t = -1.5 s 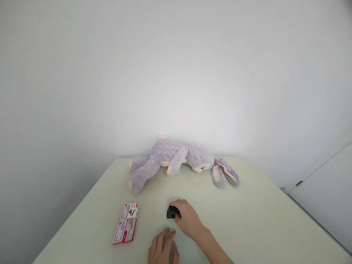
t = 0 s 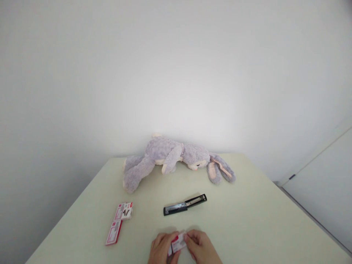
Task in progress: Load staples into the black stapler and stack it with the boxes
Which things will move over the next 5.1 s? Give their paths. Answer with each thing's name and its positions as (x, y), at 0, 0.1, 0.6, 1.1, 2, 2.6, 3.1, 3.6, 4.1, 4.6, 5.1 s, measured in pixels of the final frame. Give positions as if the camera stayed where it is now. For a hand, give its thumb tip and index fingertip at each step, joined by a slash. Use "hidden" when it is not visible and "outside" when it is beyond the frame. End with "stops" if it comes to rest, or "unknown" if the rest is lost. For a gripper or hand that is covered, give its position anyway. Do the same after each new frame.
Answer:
black stapler: (185, 205) (185, 205) (185, 205) (185, 205) (188, 210) (191, 213) (191, 215) (188, 215) (178, 218) (197, 213) (183, 222)
red and white staple box with staple picture: (178, 243) (184, 239) (179, 236) (186, 234) (187, 235) (187, 235) (187, 235) (187, 235) (187, 235) (169, 232) (174, 230)
left hand: (177, 253)/(179, 236) (182, 250)/(184, 232) (178, 244)/(180, 224) (179, 246)/(180, 225) (174, 220)/(174, 212) (177, 226)/(176, 217) (175, 226)/(176, 217) (176, 227)/(176, 217) (172, 226)/(173, 217) (166, 246)/(179, 218) (151, 227)/(149, 215)
right hand: (184, 233)/(185, 244) (188, 230)/(189, 241) (189, 234)/(187, 234) (197, 229)/(195, 231) (184, 220)/(180, 220) (183, 221)/(181, 221) (213, 224)/(213, 219) (200, 212)/(197, 205) (186, 223)/(180, 218) (194, 210)/(195, 209) (183, 221)/(182, 214)

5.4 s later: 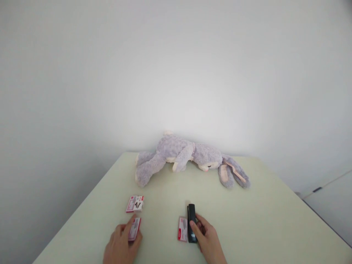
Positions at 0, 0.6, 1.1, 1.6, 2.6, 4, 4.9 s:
black stapler: (192, 222) (193, 222) (193, 224) (193, 223) (193, 223) (252, 216) (252, 216)
red and white staple box: (134, 229) (185, 229) (186, 229) (186, 229) hidden hidden hidden
red and white staple box: (131, 204) (131, 204) (130, 207) (179, 229) (250, 227) stops
small white box with dark picture: (139, 203) (139, 203) (139, 203) (139, 203) (184, 209) (239, 208) (239, 208)
left hand: (136, 231)/(133, 217) (189, 245)/(192, 222) (129, 209)/(134, 196) (173, 244)/(183, 218) (183, 205)/(184, 207) (176, 231)/(177, 218) (173, 243)/(171, 221)
right hand: (192, 222)/(191, 214) (193, 222)/(191, 215) (194, 223)/(192, 215) (194, 222)/(191, 215) (191, 242)/(198, 220) unknown

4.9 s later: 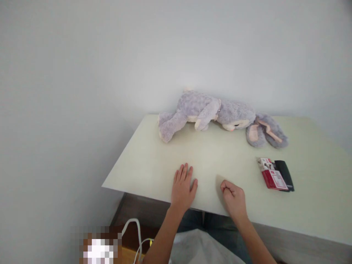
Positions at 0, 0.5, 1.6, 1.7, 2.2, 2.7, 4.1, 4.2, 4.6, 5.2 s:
black stapler: (285, 175) (285, 175) (285, 175) (285, 175) (285, 175) (285, 175) (218, 175) (224, 175) (229, 178) (232, 178)
red and white staple box: (277, 180) (277, 180) (277, 180) (277, 180) (277, 180) (277, 180) (205, 174) (206, 176) (188, 158) (180, 167)
small white box with dark picture: (266, 164) (266, 164) (266, 164) (266, 164) (266, 164) (266, 164) (206, 163) (207, 151) stops
left hand: (196, 181)/(194, 168) (196, 181)/(195, 168) (197, 182)/(194, 167) (197, 182)/(193, 167) (196, 182)/(194, 167) (195, 181)/(195, 166) (208, 171)/(205, 167) (208, 176)/(204, 167) (190, 159)/(188, 152) (204, 176)/(206, 168)
right hand: (226, 191)/(224, 194) (226, 194)/(224, 197) (229, 198)/(230, 201) (229, 199)/(231, 202) (229, 198)/(229, 202) (226, 197)/(226, 199) (219, 171)/(219, 168) (225, 172)/(225, 169) (229, 176)/(231, 170) (235, 182)/(234, 175)

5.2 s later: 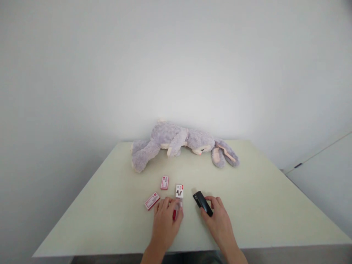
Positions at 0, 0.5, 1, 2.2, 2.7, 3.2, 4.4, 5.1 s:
black stapler: (203, 203) (188, 202) (193, 202) (197, 201) (194, 203) (194, 203) (187, 199) (198, 198)
red and white staple box with staple picture: (177, 211) (186, 221) (186, 221) (176, 218) (175, 221) (187, 219) (180, 220) (174, 196)
left hand: (177, 207)/(179, 197) (189, 229)/(190, 209) (176, 230)/(181, 212) (177, 227)/(178, 212) (179, 229)/(179, 216) (178, 221)/(180, 217) (180, 223)/(178, 212) (175, 194)/(171, 182)
right hand: (206, 208)/(204, 199) (187, 205)/(187, 198) (218, 197)/(213, 196) (174, 205)/(174, 206) (185, 225)/(181, 226) (198, 220)/(198, 225) (193, 203)/(189, 198) (202, 202)/(202, 198)

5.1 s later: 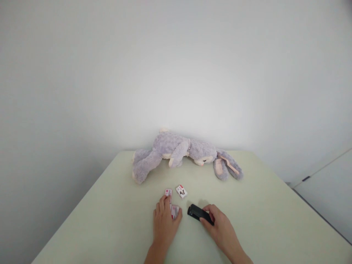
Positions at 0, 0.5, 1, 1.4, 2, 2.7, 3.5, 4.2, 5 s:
black stapler: (200, 214) (191, 197) (168, 220) (137, 216) stops
red and white staple box with staple picture: (175, 211) (181, 207) (166, 212) (151, 217) (128, 225) stops
red and white staple box: (168, 194) (172, 192) (154, 204) (126, 202) (124, 207) stops
small white box with dark picture: (181, 191) (180, 193) (160, 207) (132, 205) stops
left hand: (176, 209)/(173, 195) (183, 205)/(176, 193) (159, 220)/(162, 205) (127, 218)/(130, 203) (182, 225)/(184, 208) stops
right hand: (205, 219)/(204, 215) (191, 200)/(195, 199) (168, 224)/(166, 220) (143, 217)/(143, 211) (201, 225)/(201, 207) stops

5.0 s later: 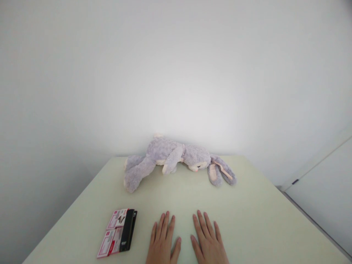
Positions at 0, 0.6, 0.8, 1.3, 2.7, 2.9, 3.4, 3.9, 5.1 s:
black stapler: (128, 230) (128, 230) (128, 230) (128, 230) (171, 217) (173, 214) (185, 211) stops
red and white staple box with staple picture: (117, 241) (117, 241) (117, 241) (117, 241) (117, 241) (117, 241) (117, 241) (176, 248) (186, 240)
left hand: (175, 238)/(176, 218) (175, 238)/(176, 218) (176, 238)/(176, 218) (176, 238)/(176, 218) (169, 242)/(169, 224) (175, 242)/(172, 223) (155, 235)/(153, 221) unknown
right hand: (193, 237)/(194, 217) (193, 237)/(194, 216) (193, 237)/(194, 216) (193, 237)/(194, 216) (179, 223)/(168, 215) (171, 218)/(171, 210) (212, 209)/(207, 205) (182, 243)/(184, 252) (199, 237)/(192, 231)

